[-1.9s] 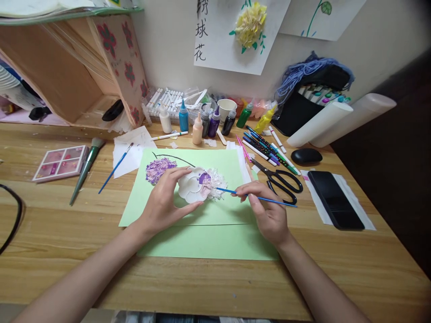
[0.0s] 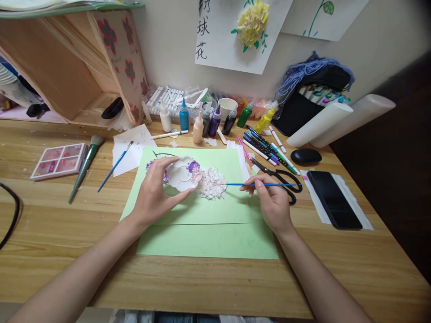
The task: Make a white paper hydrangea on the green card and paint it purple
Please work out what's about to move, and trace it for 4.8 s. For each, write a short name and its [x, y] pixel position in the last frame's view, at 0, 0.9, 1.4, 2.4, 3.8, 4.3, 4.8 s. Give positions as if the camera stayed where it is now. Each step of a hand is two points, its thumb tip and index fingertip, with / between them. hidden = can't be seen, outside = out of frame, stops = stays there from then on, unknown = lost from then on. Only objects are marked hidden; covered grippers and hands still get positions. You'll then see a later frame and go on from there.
white flower-shaped paint palette: [184, 175] [184, 175] [190, 181] [184, 175] [180, 173] stops
thin blue paintbrush: [255, 185] [252, 188] [250, 191] [249, 179] stops
left hand: [191, 187]/[181, 159] [192, 188]/[183, 160] [196, 194]/[190, 166] [190, 188]/[178, 159] [188, 184]/[176, 157] stops
right hand: [256, 179]/[247, 185] [255, 183]/[246, 189] [253, 189]/[242, 191] [249, 179]/[241, 180] stops

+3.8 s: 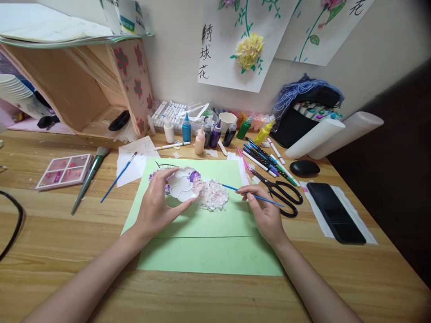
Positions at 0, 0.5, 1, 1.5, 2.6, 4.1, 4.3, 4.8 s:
white flower-shaped paint palette: [184, 185] [184, 185] [184, 185] [184, 184] [191, 192] [187, 186] stops
thin blue paintbrush: [248, 194] [250, 193] [251, 194] [249, 197] [244, 211] [254, 193] stops
left hand: [191, 196]/[180, 169] [191, 195]/[180, 169] [191, 196]/[181, 169] [192, 197]/[181, 169] [197, 204]/[189, 176] [190, 197]/[182, 170] stops
right hand: [249, 194]/[240, 194] [250, 193]/[241, 192] [252, 193]/[243, 194] [251, 197]/[241, 198] [243, 209]/[233, 211] [254, 190]/[245, 191] [255, 190]/[245, 191] [252, 194]/[243, 194]

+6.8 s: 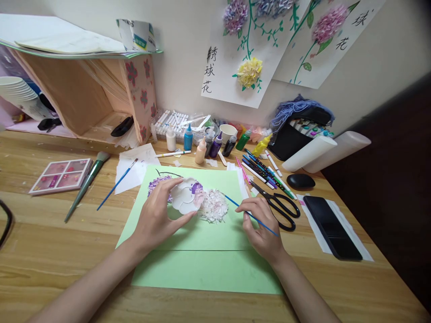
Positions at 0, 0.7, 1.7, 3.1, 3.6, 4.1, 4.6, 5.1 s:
thin blue paintbrush: [248, 214] [244, 220] [265, 211] [233, 177] [242, 178] [237, 185] stops
right hand: [246, 213]/[238, 215] [247, 220]/[234, 223] [264, 207]/[252, 209] [239, 169]/[235, 177] [249, 166]/[240, 179] [240, 178]/[227, 188] stops

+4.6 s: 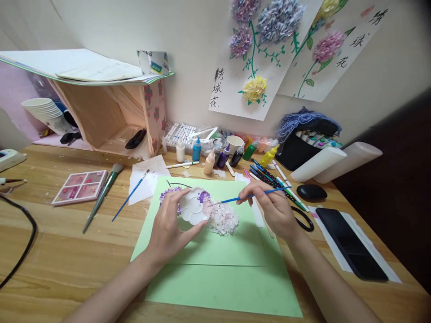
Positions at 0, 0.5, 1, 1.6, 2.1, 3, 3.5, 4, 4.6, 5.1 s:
white flower-shaped paint palette: [195, 205] [195, 207] [194, 207] [194, 206] [179, 192] [186, 198] [187, 199] [187, 199] [187, 199] [191, 204]
thin blue paintbrush: [249, 196] [251, 197] [247, 198] [247, 199] [250, 185] [242, 195] [239, 195] [238, 196] [241, 197] [247, 206]
left hand: [201, 217]/[190, 191] [201, 217]/[190, 191] [202, 218]/[191, 191] [201, 217]/[191, 190] [190, 203]/[171, 179] [195, 208]/[179, 184] [195, 207]/[180, 183] [195, 208]/[180, 184] [196, 209]/[181, 185] [199, 215]/[187, 188]
right hand: [255, 187]/[242, 199] [254, 189]/[242, 200] [251, 193]/[236, 202] [250, 192]/[238, 202] [260, 173]/[250, 185] [242, 189]/[235, 199] [239, 190]/[233, 200] [238, 190]/[232, 201] [244, 192]/[234, 201] [246, 201]/[233, 209]

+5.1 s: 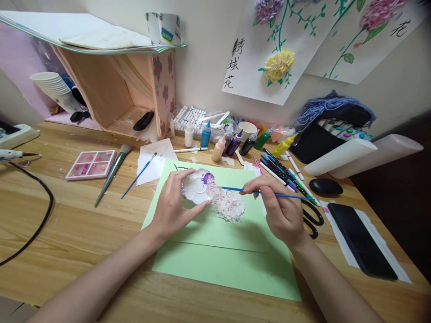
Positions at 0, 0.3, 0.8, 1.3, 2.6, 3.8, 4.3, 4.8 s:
white flower-shaped paint palette: [199, 187] [199, 187] [195, 181] hidden [198, 185] [187, 176] [188, 176] [195, 183]
thin blue paintbrush: [259, 192] [260, 188] [263, 184] [252, 204] [257, 195] [242, 194] [241, 196] [262, 190]
right hand: [259, 187]/[243, 194] [263, 182]/[245, 193] [272, 175]/[255, 183] [248, 199]/[239, 209] [260, 191]/[245, 196] [243, 187]/[237, 197] [241, 189]/[236, 200] [266, 185]/[250, 192]

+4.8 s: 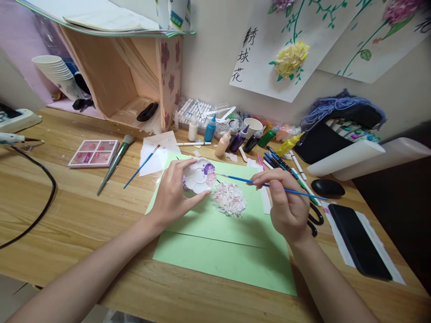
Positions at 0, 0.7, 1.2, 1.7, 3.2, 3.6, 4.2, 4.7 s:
white flower-shaped paint palette: [199, 176] [197, 174] [193, 169] [193, 169] [201, 178] stops
thin blue paintbrush: [268, 186] [279, 183] [248, 188] [245, 189] [257, 194] [308, 179] [265, 178] [266, 180]
left hand: [207, 189]/[198, 161] [205, 186]/[195, 159] [203, 181]/[189, 155] [202, 181]/[189, 154] [207, 190]/[200, 162] stops
right hand: [273, 181]/[255, 187] [277, 176]/[258, 182] [247, 184]/[239, 192] [247, 185]/[240, 194] [257, 193]/[243, 196] [310, 171]/[282, 174] [260, 171]/[259, 185] [259, 174]/[258, 188]

